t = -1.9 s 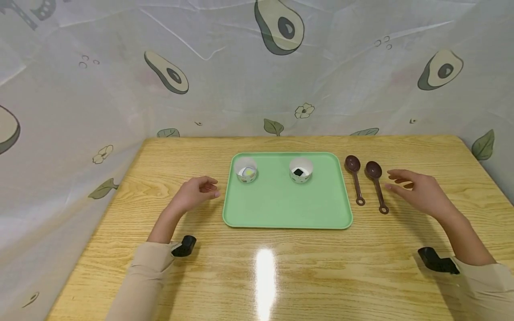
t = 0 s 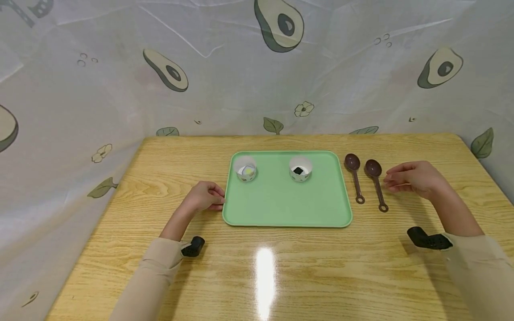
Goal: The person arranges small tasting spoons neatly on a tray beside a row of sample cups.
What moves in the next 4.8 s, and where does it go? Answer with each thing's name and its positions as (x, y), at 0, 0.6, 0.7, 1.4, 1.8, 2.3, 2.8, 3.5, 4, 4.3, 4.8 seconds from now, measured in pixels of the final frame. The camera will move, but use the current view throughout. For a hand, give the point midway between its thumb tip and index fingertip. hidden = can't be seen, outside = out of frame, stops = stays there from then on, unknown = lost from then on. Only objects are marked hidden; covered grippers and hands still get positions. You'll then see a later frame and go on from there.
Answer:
dark brown plastic spoon: (377, 185) (377, 185) (377, 185) (375, 185) (376, 185) (376, 184) (381, 179) (377, 170) (371, 168) (368, 167) (358, 167)
right hand: (379, 174) (375, 178) (373, 178) (370, 180) (370, 181) (371, 179) (375, 174) (371, 166) (366, 164) (363, 163) (353, 163)

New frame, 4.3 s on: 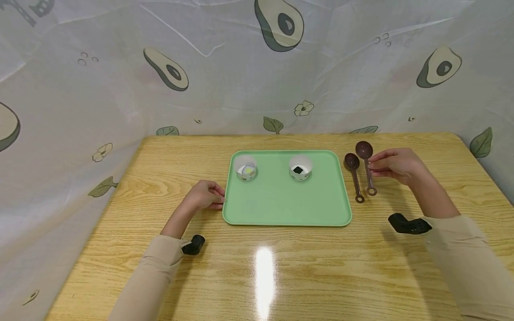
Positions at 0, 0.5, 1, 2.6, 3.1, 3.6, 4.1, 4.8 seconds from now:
dark brown plastic spoon: (367, 166) (358, 166) (349, 168) (327, 177) stops
right hand: (363, 162) (353, 162) (344, 165) (321, 174) (320, 174) (319, 174) (319, 175) (330, 169)

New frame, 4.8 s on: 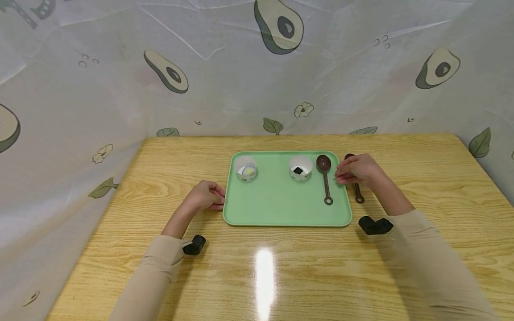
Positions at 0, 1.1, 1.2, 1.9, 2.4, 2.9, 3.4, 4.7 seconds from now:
right hand: (330, 170) (352, 168) (353, 168) (353, 173) (348, 175) (348, 176) (348, 176) (352, 171)

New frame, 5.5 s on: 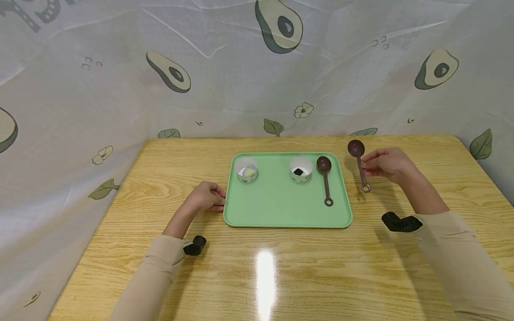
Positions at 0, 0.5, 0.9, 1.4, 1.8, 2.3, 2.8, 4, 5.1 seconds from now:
dark brown plastic spoon: (360, 164) (357, 160) (353, 157) (344, 157) (337, 158) (327, 158) (319, 161) (300, 163) (278, 166)
right hand: (354, 163) (351, 158) (348, 156) (340, 155) (332, 156) (323, 156) (315, 158) (296, 161) (273, 166)

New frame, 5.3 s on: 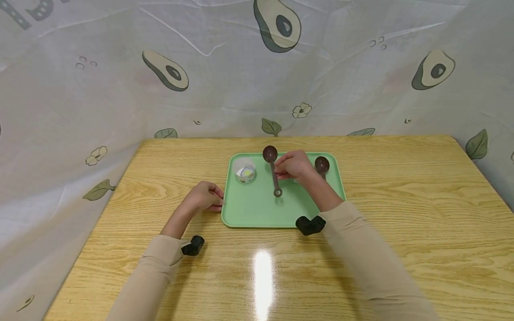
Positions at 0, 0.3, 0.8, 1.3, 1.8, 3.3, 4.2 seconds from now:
dark brown plastic spoon: (273, 169) (269, 171) (265, 177) (264, 181) stops
right hand: (268, 168) (265, 169) (260, 175) (260, 180) (259, 181) (268, 172) (299, 165)

